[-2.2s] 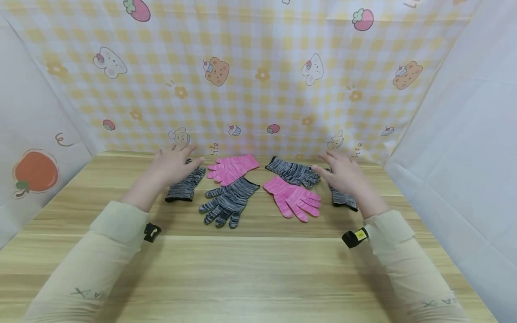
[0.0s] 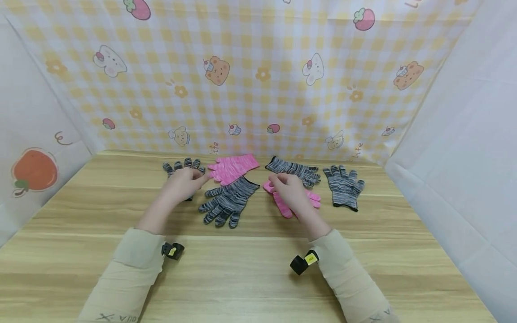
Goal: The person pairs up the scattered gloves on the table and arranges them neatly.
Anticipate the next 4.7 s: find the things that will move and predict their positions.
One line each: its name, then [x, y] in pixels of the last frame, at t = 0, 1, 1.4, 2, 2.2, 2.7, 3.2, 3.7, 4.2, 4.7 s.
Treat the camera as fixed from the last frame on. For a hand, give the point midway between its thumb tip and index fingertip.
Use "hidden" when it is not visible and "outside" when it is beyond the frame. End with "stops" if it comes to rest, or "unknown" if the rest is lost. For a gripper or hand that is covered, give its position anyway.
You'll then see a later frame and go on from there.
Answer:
gray and black knit glove: [231, 199] [231, 199] [231, 199] [231, 199] [232, 199] [233, 201] [231, 207] [231, 210] [231, 211] [235, 207]
left hand: [204, 179] [206, 189] [207, 192] [206, 187] [207, 187] [209, 191] [210, 197] [211, 199] [211, 196] [214, 193]
right hand: [266, 178] [255, 190] [254, 192] [247, 195] [247, 195] [244, 200] [242, 202] [242, 203] [243, 205] [244, 198]

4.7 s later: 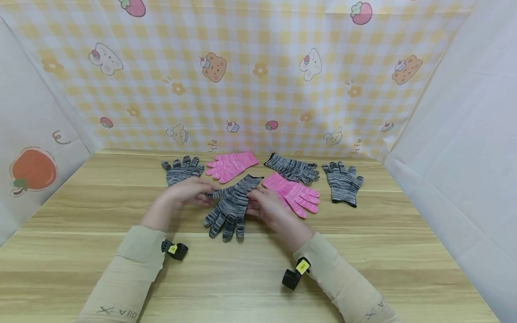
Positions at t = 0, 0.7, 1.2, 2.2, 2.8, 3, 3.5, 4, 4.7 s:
gray and black knit glove: [233, 205] [236, 197] [232, 200] [224, 206] [223, 214] stops
left hand: [212, 190] [218, 190] [215, 198] [204, 205] [199, 208] [205, 203] [209, 192] [205, 190] [188, 204]
right hand: [243, 195] [249, 189] [245, 193] [248, 190] [246, 193] [244, 195] [242, 200] [237, 209] [239, 208]

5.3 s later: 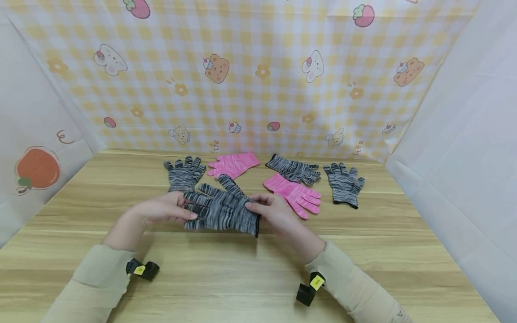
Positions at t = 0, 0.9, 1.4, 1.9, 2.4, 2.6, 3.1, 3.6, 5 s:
gray and black knit glove: [223, 212] [218, 214] [216, 224] [214, 228] [211, 230] [209, 231] stops
left hand: [184, 215] [194, 204] [190, 203] [192, 205] [190, 202] [190, 202] [191, 201] [189, 199] [197, 229]
right hand: [243, 204] [232, 219] [227, 233] [223, 241] [217, 244] [215, 244] [211, 248] [215, 246] [210, 235]

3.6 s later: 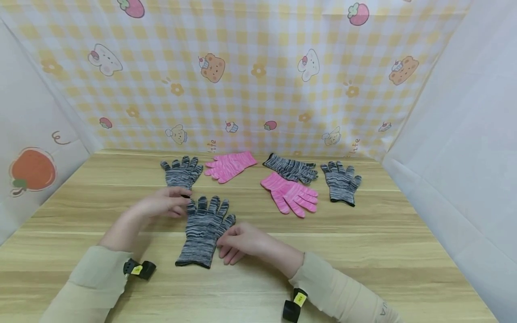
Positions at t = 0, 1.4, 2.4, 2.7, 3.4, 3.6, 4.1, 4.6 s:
left hand: [186, 199] [194, 228] [194, 229] [195, 227] [191, 211] [188, 205] [174, 191] [155, 176]
right hand: [212, 246] [208, 235] [207, 232] [208, 229] [208, 214] [208, 209] [204, 192] [199, 182]

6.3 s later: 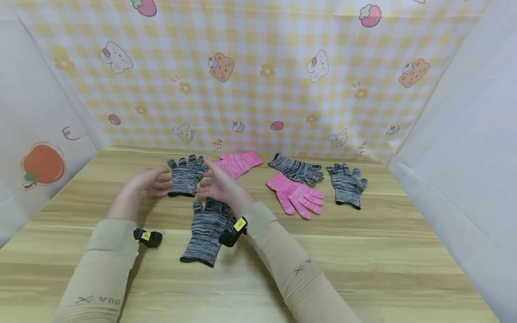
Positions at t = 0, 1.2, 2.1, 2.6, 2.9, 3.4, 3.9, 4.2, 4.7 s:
gray and black knit glove: [186, 177] [182, 178] [181, 180] [184, 180] [186, 181] [188, 182] [190, 184] [192, 186] [195, 188]
left hand: [163, 171] [162, 178] [163, 179] [165, 176] [165, 176] [168, 181] [176, 178] [180, 180] [182, 179]

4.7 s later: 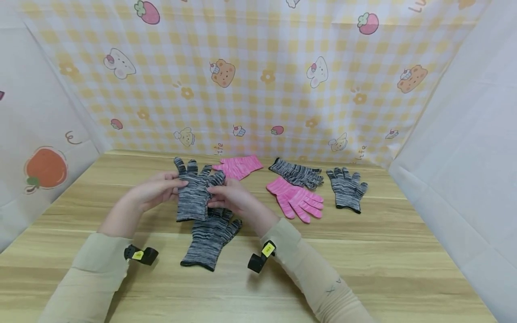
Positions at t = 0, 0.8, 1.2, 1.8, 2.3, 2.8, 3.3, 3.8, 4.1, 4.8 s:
gray and black knit glove: [196, 191] [201, 198] [204, 207] [206, 221] [208, 227] [208, 228] [208, 230] stops
left hand: [183, 182] [179, 189] [186, 198] [198, 202] [198, 206] [198, 208] [194, 211] [190, 211] [188, 211] [184, 218]
right hand: [202, 188] [215, 186] [221, 192] [224, 207] [227, 212] [227, 215] [226, 218] [225, 221] stops

